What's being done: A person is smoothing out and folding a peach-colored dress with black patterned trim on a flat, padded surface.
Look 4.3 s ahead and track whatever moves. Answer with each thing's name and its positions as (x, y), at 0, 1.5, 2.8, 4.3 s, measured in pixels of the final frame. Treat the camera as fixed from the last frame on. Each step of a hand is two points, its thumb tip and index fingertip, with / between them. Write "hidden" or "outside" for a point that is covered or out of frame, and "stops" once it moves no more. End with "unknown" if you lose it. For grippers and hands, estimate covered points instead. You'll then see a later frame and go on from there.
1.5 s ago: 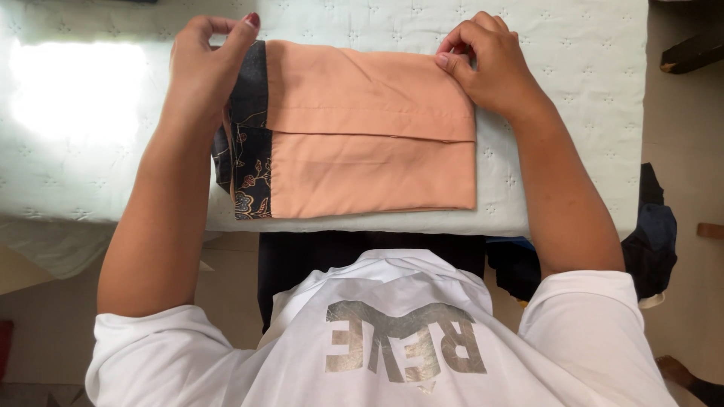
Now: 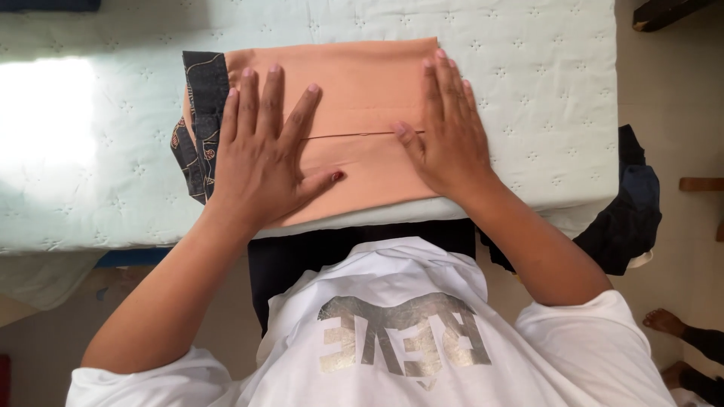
peach dress with black patterned trim: (328, 133) (322, 135) (324, 132) (306, 92)
left hand: (344, 174)/(316, 89) (331, 236)/(317, 135) (180, 168)/(247, 139) (150, 96)/(174, 80)
right hand: (395, 124)/(428, 64) (467, 199)/(425, 159) (468, 182)/(423, 138) (483, 88)/(461, 41)

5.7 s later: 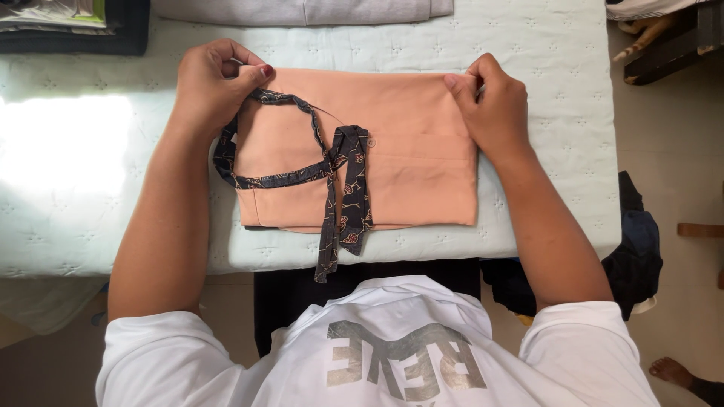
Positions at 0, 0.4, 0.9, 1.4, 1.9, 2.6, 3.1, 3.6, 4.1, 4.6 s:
left hand: (271, 69)/(263, 74) (269, 74)/(267, 69) (256, 70)/(257, 64) (256, 207)/(255, 217) (266, 210)/(272, 215) (304, 160)/(327, 120) (311, 174)/(331, 122) (308, 174)/(323, 116) (313, 174)/(318, 116) (313, 111)/(327, 108)
right hand: (450, 77)/(476, 91) (373, 145)/(371, 89) (441, 131)/(458, 86) (436, 224)/(433, 197) (446, 211)/(434, 204) (365, 203)/(378, 198) (474, 129)/(476, 114) (341, 213)/(350, 202) (469, 121)/(460, 115) (441, 131)/(433, 113)

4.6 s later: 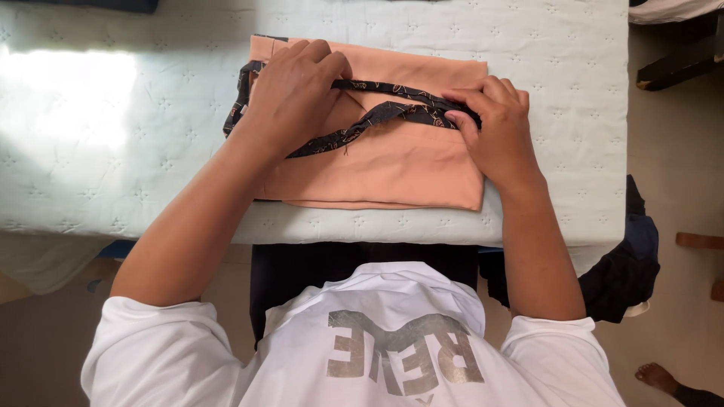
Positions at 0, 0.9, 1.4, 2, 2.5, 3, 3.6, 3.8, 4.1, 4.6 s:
left hand: (323, 83)/(338, 81) (322, 79)/(330, 72) (307, 81)/(316, 71) (296, 83)/(304, 82) (284, 79)/(306, 84) (234, 84)/(244, 77) (233, 78)/(255, 83) (313, 93)/(311, 84) (376, 101)/(371, 100) (355, 110)/(369, 100)
right hand: (451, 113)/(445, 93) (357, 86)/(348, 64) (344, 85)/(337, 72) (407, 91)/(410, 95) (509, 101)/(506, 125) (515, 104)/(520, 131) (503, 105)/(507, 126) (506, 105)/(504, 123) (516, 105)/(518, 107) (411, 116)/(397, 86)

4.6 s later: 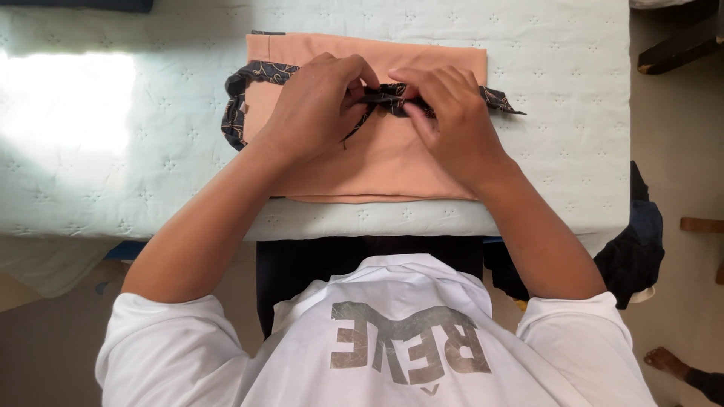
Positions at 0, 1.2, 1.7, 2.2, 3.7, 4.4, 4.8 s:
left hand: (354, 103)/(369, 92) (337, 97)/(330, 111) (299, 142)/(281, 138) (259, 142)/(247, 127) (348, 111)/(327, 78) (342, 103)/(346, 119) (340, 106)/(350, 107)
right hand: (412, 106)/(396, 76) (352, 147)/(344, 136) (358, 140)/(330, 118) (358, 137)/(327, 117) (398, 90)/(380, 75) (408, 111)/(409, 90) (439, 117)/(441, 89)

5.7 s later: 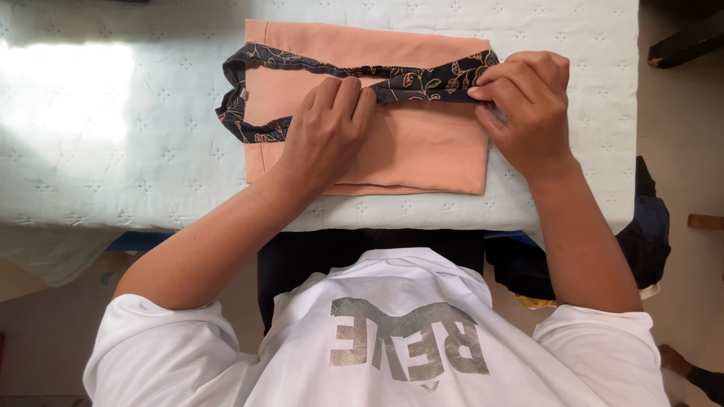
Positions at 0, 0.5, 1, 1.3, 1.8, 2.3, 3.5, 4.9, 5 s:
left hand: (345, 93)/(355, 114) (344, 95)/(348, 107) (344, 94)/(342, 107) (345, 98)/(354, 101) (342, 93)/(343, 103) (344, 97)/(343, 109) (312, 136)/(373, 128) (298, 57)/(308, 55) (294, 53)/(305, 55)
right hand: (486, 86)/(479, 98) (476, 113)/(452, 105) (466, 111)/(459, 103) (441, 94)/(430, 88) (385, 112)/(383, 96) (401, 90)/(395, 103) (379, 163)/(375, 108) (349, 83)/(334, 60) (348, 68)/(331, 55)

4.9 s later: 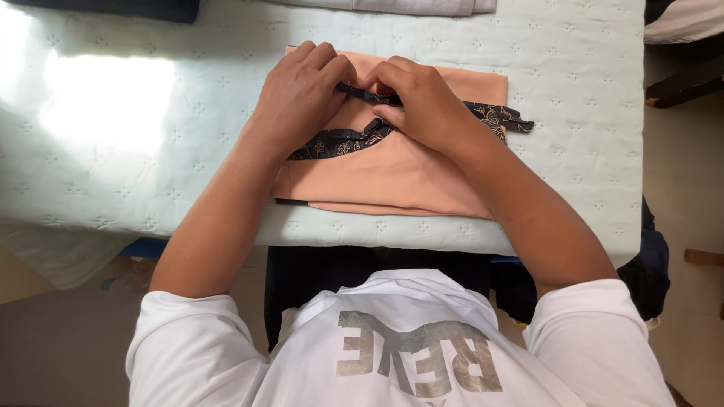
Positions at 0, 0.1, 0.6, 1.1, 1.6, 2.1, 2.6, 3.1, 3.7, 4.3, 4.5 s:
left hand: (330, 82)/(341, 81) (327, 78)/(338, 81) (325, 72)/(329, 73) (310, 90)/(327, 85) (353, 94)/(366, 88) (381, 78)/(375, 89) (403, 100)/(390, 79) (408, 156)/(405, 106) (346, 253)/(373, 229) (240, 103)/(298, 123) (313, 105)/(315, 116)
right hand: (377, 108)/(366, 87) (377, 95)/(364, 82) (384, 74)/(384, 68) (458, 102)/(454, 94) (509, 143)/(529, 144) (527, 113)/(545, 149) (434, 143)/(443, 108) (484, 152)/(510, 118) (413, 88)/(419, 68) (504, 86)/(509, 105) (530, 120)/(504, 130)

